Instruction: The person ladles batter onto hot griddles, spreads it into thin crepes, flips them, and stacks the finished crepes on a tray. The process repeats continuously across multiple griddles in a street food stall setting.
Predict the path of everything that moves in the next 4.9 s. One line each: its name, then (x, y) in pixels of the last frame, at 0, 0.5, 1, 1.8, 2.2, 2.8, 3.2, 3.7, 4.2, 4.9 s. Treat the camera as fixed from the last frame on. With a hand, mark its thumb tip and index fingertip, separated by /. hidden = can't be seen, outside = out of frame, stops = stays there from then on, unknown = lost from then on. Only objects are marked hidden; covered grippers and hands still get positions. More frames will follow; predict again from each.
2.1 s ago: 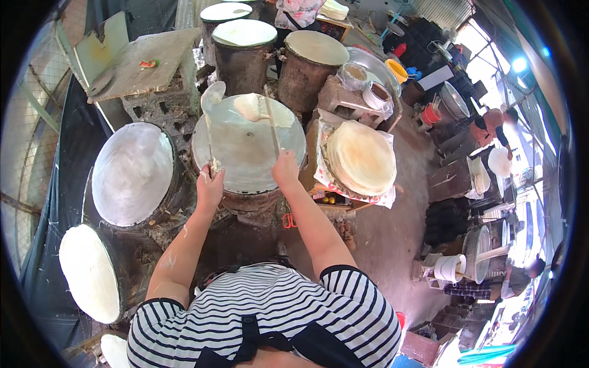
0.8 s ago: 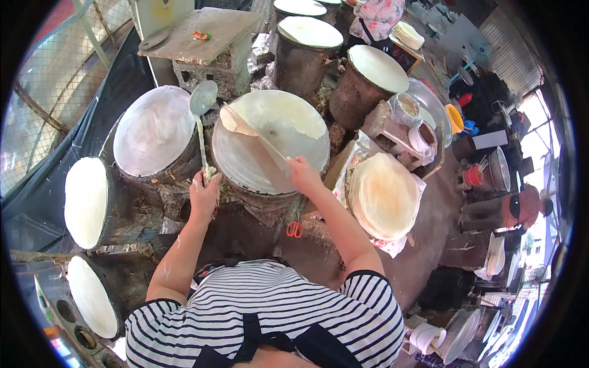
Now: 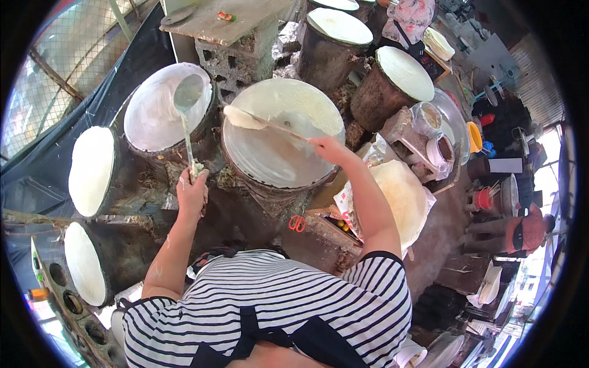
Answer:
metal ladle: (187, 134) (180, 146) (173, 143) (183, 149) (197, 153) (225, 159) (237, 163) (250, 164) (244, 155) (246, 151)
flat wooden spreader stick: (283, 130) (281, 140) (225, 160) (240, 187) (266, 198) (277, 200) (304, 198) (303, 188) (321, 176) (320, 164)
left hand: (205, 171)/(202, 174) (199, 183)/(197, 184) (180, 181)/(178, 181) (184, 188)/(183, 187) (198, 192)/(197, 191) (225, 200)/(222, 200) (239, 204)/(236, 202) (253, 204)/(250, 206) (246, 196)/(244, 200) (244, 191)/(242, 196)
right hand: (318, 148)/(310, 143) (323, 155)/(315, 145) (224, 176)/(219, 180) (235, 196)/(226, 203) (263, 208)/(252, 216) (276, 211)/(267, 223) (300, 209)/(294, 221) (308, 208)/(309, 201) (327, 195)/(326, 188) (320, 183)/(325, 169)

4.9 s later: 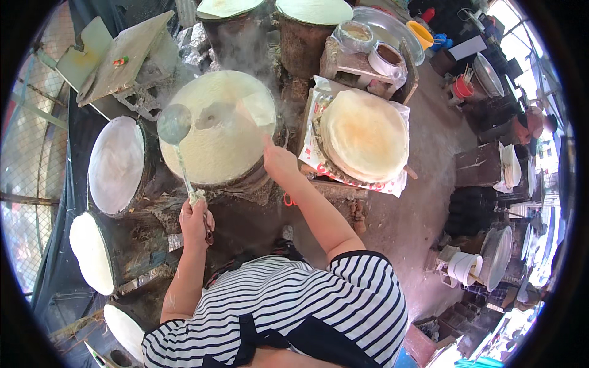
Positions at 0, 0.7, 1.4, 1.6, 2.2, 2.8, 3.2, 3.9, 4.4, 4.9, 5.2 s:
metal ladle: (182, 164) (178, 170) (167, 179) (171, 153) (173, 163) (126, 181) (136, 205) (141, 225) (133, 242) (123, 316) (125, 334)
flat wooden spreader stick: (263, 134) (266, 146) (239, 134) (232, 137) (191, 178) (224, 177) (288, 157) (291, 150) (233, 164) (138, 323) (143, 333)
left hand: (200, 199)/(201, 204) (194, 202)/(196, 207) (186, 206)/(188, 209) (186, 183)/(184, 178) (178, 176)/(182, 178) (122, 207)/(124, 219) (135, 232)/(142, 243) (142, 250)/(150, 249) (144, 263)/(150, 260) (137, 318)/(139, 311) (139, 337)/(139, 331)
right hand: (272, 152)/(271, 136) (263, 172)/(265, 154) (254, 152)/(247, 137) (245, 159)/(242, 144) (193, 194)/(195, 180) (233, 188)/(230, 183) (296, 166)/(288, 166) (297, 176)/(301, 164) (254, 207)/(251, 189) (134, 290)/(122, 286) (112, 260)/(105, 261)

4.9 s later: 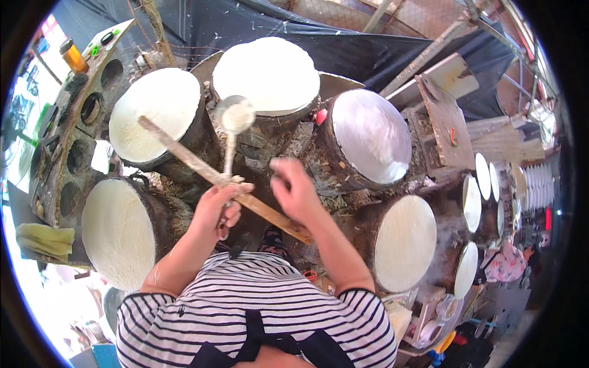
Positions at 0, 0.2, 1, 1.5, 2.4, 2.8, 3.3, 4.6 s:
metal ladle: (229, 153) (191, 142) (229, 149) (323, 246) (309, 334) (186, 353) (170, 340) outside
flat wooden spreader stick: (224, 181) (207, 187) (230, 199) (294, 268) (302, 352) (209, 352) (162, 319) (125, 296)
thin round crepe: (266, 76) (275, 74) (384, 80) (416, 321) (378, 339) stops
left hand: (237, 188)/(245, 188) (198, 180)/(204, 175) (219, 186)/(228, 188) (297, 259)/(304, 255) (296, 350)/(302, 347) (200, 361)/(207, 355) (183, 340)/(187, 339) outside
right hand: (275, 184)/(278, 163) (277, 116)/(275, 104) (424, 90)/(418, 88) (406, 355)/(409, 351) (367, 345)/(360, 347) (224, 355)/(225, 354) (164, 311)/(166, 307) (144, 290)/(133, 291)

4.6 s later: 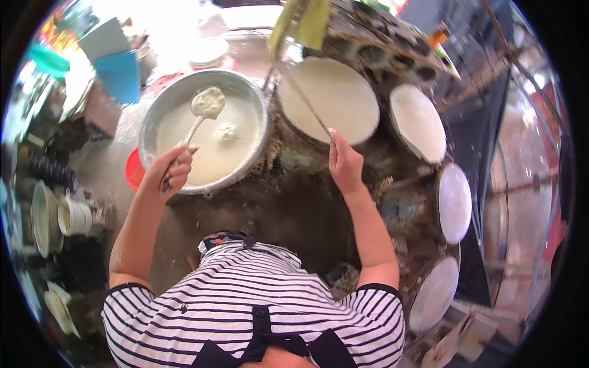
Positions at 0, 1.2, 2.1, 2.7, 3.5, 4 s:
metal ladle: (191, 132) (437, 311) (439, 302) (455, 295) (460, 278) (462, 267)
flat wooden spreader stick: (318, 118) (393, 315) (411, 311) (423, 304) (426, 298) (431, 295)
left hand: (180, 144)/(186, 151) (432, 307)/(428, 303) (432, 286)/(437, 289) (443, 287)/(445, 287) (446, 272)/(445, 272) (448, 264)/(446, 263)
right hand: (332, 142)/(331, 130) (385, 305)/(385, 304) (402, 300)/(405, 307) (411, 297)/(413, 301) (417, 292)/(418, 296) (418, 290)/(419, 294)

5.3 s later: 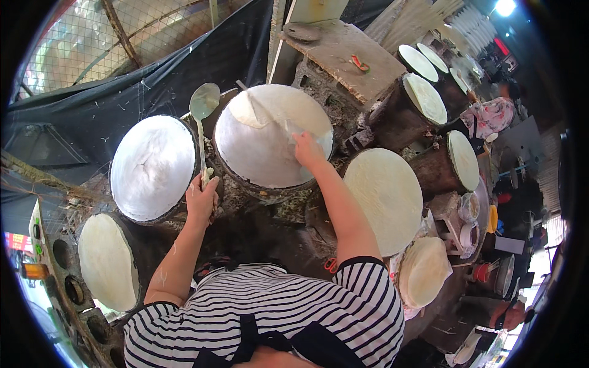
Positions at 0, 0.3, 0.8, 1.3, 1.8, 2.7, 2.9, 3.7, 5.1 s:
metal ladle: (201, 139) (194, 141) (184, 146) (179, 159) (166, 157) (185, 161) (191, 162) (220, 179) (200, 163)
flat wooden spreader stick: (280, 124) (284, 137) (278, 140) (273, 146) (214, 174) (229, 184) (257, 197) (255, 200) (327, 163)
left hand: (216, 178)/(212, 173) (210, 177)/(206, 174) (200, 181)/(199, 181) (199, 195)/(197, 196) (178, 195)/(178, 196) (191, 199)/(191, 199) (198, 200)/(198, 200) (227, 215)/(225, 217) (205, 196)/(205, 197)
right hand: (298, 146)/(295, 138) (311, 154)/(304, 148) (321, 150)/(312, 146) (318, 155)/(312, 149) (209, 189)/(208, 193) (228, 200)/(224, 208) (255, 208)/(247, 217) (260, 217)/(259, 224) (324, 177)/(327, 177)

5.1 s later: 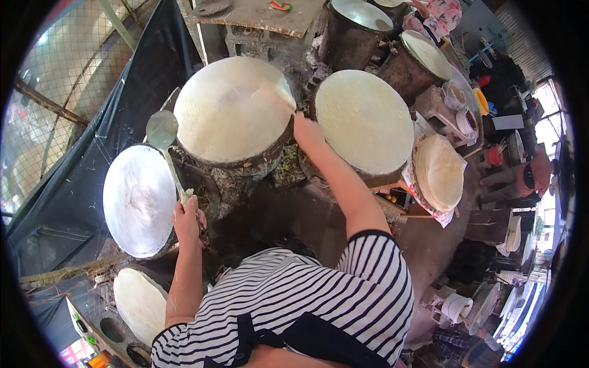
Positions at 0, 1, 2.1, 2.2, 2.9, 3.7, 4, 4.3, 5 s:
metal ladle: (173, 169) (195, 152) (187, 146) (188, 141) (192, 151) (178, 237) (193, 346) outside (190, 359)
flat wooden spreader stick: (293, 109) (287, 112) (243, 111) (253, 113) (212, 162) (243, 130) (215, 343) outside (214, 352)
thin round crepe: (141, 304) (141, 304) (141, 304) (141, 304) (141, 304) (141, 304) (141, 304) (150, 311) (75, 222)
left hand: (193, 197)/(194, 199) (212, 184)/(213, 186) (208, 176)/(207, 176) (208, 172)/(205, 170) (187, 160)/(197, 160) (192, 247)/(204, 247) (215, 340)/(216, 332) outside/(228, 367) (211, 359)/(209, 351)
right hand: (297, 123)/(300, 121) (291, 134)/(291, 121) (269, 140)/(263, 122) (270, 141)/(264, 123) (225, 182)/(225, 167) (274, 157)/(267, 139) (224, 304)/(209, 303) (178, 310)/(169, 318) (59, 211)/(63, 211)

